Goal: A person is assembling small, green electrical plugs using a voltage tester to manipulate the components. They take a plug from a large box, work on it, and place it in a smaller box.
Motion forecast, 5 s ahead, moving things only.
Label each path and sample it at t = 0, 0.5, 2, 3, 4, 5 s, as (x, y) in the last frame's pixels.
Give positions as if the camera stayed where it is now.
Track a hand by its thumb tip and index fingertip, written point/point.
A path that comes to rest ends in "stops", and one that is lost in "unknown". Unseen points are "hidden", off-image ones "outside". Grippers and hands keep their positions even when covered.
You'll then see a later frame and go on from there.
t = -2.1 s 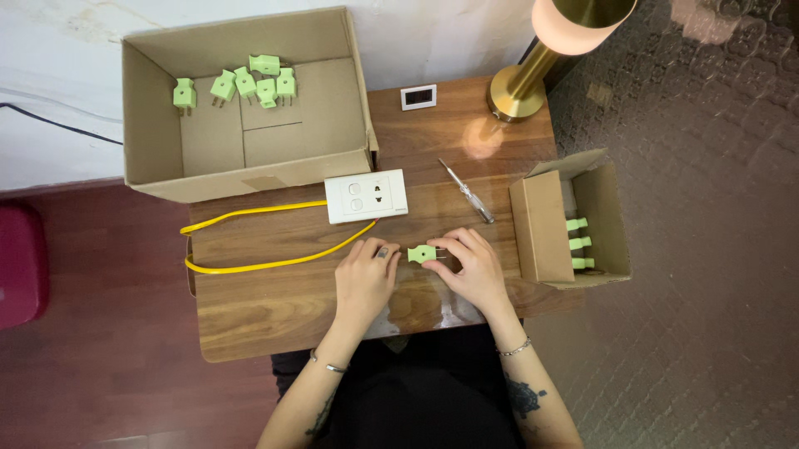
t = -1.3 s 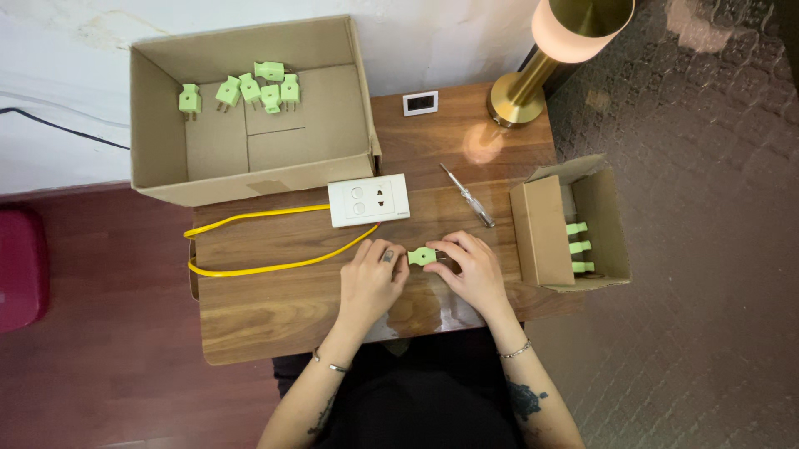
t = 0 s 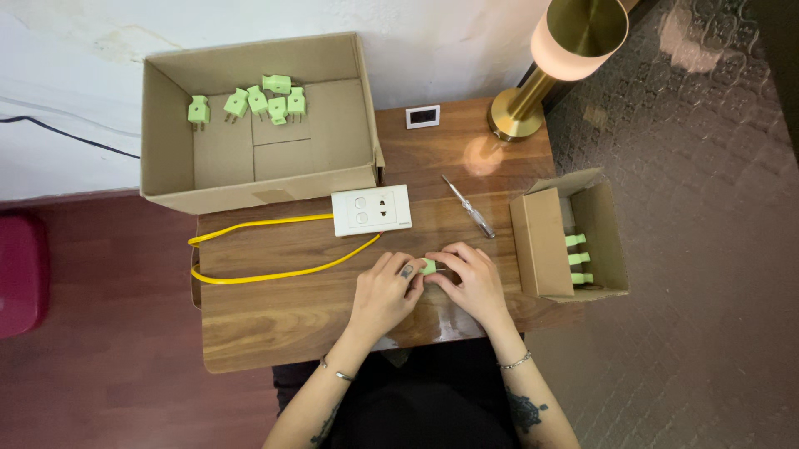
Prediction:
green two-pin plug: (426, 266) (430, 270) (411, 245) stops
clear voltage tester screwdriver: (469, 208) (469, 208) (469, 208) (469, 208) (466, 211) (438, 270)
left hand: (416, 278)/(422, 269) (412, 281)/(421, 274) (411, 257)/(412, 247) (416, 266)/(419, 254) (411, 259)/(409, 250) (413, 258)/(407, 255)
right hand: (425, 276)/(427, 257) (427, 280)/(431, 260) (439, 254)/(440, 257) (415, 258)/(424, 255) (471, 228)/(480, 224) (452, 284)/(449, 278)

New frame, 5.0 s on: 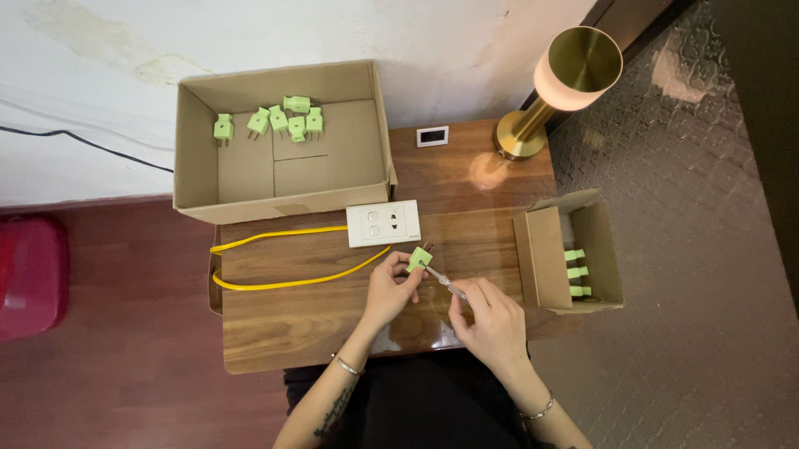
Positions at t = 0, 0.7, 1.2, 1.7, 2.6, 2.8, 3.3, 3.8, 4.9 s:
right hand: (459, 295)/(456, 289) (463, 294)/(457, 289) (462, 294)/(456, 287) (448, 289)/(454, 280) (451, 289)/(454, 283) (447, 288)/(450, 281) (449, 289)/(444, 278) (453, 286)/(447, 265) (459, 281)/(456, 259)

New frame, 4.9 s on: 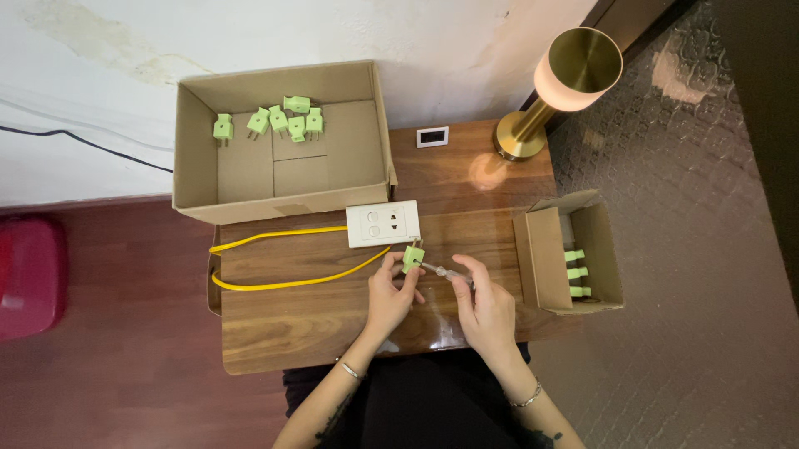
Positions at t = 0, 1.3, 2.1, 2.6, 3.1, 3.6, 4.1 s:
right hand: (460, 281)/(457, 259) (452, 285)/(452, 270) (453, 289)/(452, 280) (448, 287)/(452, 285) (441, 291)/(447, 284) (448, 294)/(450, 289) (438, 289)/(449, 289)

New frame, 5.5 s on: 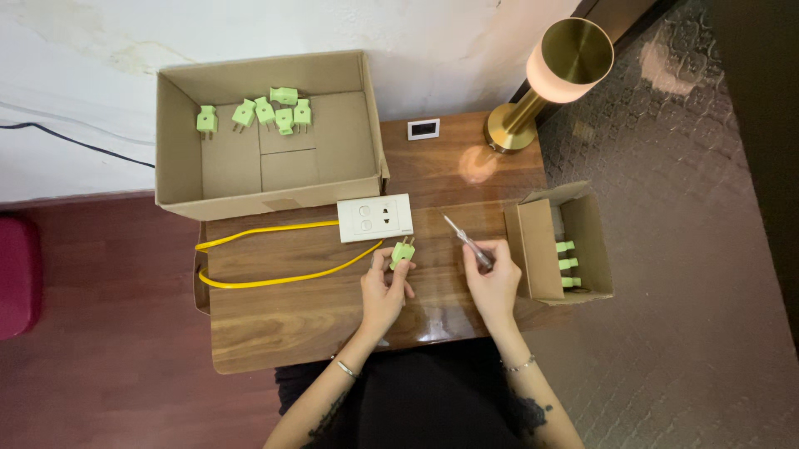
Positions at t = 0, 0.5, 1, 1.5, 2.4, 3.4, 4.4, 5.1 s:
green two-pin plug: (402, 254) (416, 262) (538, 236) (581, 231) hidden hidden hidden hidden
clear voltage tester screwdriver: (467, 241) (454, 229) stops
left hand: (403, 261)/(401, 255) (419, 266)/(416, 260) (539, 241)/(536, 230) (586, 222)/(575, 231) (547, 249)/(549, 249) (549, 257)/(548, 257) (549, 246)/(551, 250) (562, 235)/(562, 237)
right hand: (467, 249)/(477, 249) (454, 242)/(465, 237) (473, 239)/(479, 226) stops

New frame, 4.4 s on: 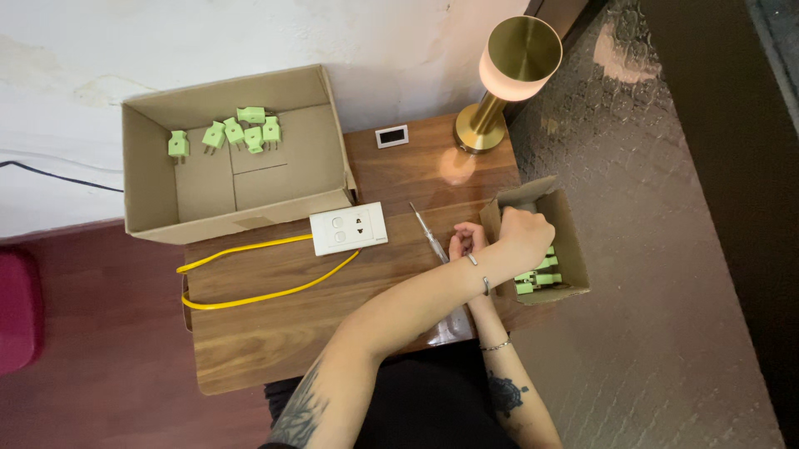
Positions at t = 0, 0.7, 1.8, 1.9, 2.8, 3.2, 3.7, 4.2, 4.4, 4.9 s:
green two-pin plug: (253, 140) (253, 140) hidden hidden (384, 282) (388, 276) stops
left hand: (530, 241)/(532, 244) (529, 230)/(528, 232) (259, 154)/(253, 144) (256, 154)/(250, 143) (387, 296)/(387, 276) (393, 290)/(390, 270) (394, 288)/(392, 271) (394, 279)/(393, 276) (399, 283)/(396, 279) (401, 287)/(388, 267)
right hand: (456, 236)/(458, 228) (456, 235)/(458, 227) (456, 238)/(455, 231) (456, 238)/(456, 231) (452, 242)/(451, 234) (451, 241)/(450, 234) (451, 241)/(449, 234) (450, 241)/(449, 234) (450, 241)/(449, 234) (443, 244)/(443, 236)

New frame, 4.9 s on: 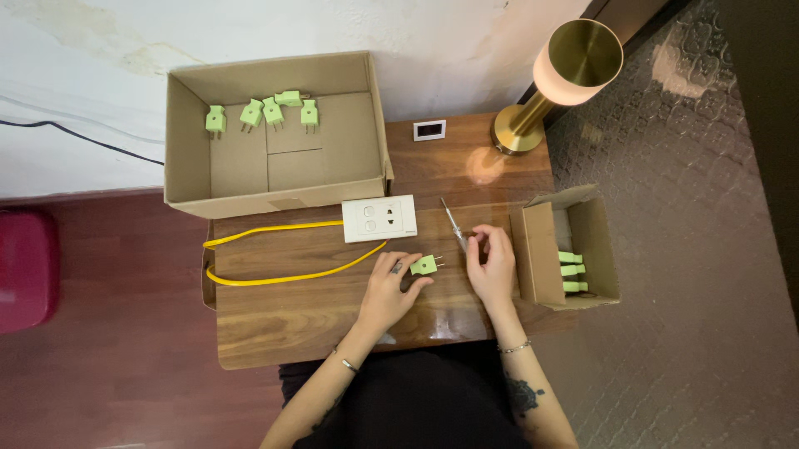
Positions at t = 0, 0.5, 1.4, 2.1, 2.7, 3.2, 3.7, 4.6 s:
clear voltage tester screwdriver: (458, 231) (458, 233) (454, 252) (442, 255) (441, 248) (432, 262) stops
right hand: (473, 240)/(475, 232) (459, 242)/(469, 240) (449, 252)/(455, 247) (432, 257)/(436, 249) (426, 246)/(433, 224) (430, 266)/(414, 239) (427, 259)/(431, 247) (433, 258)/(421, 251)

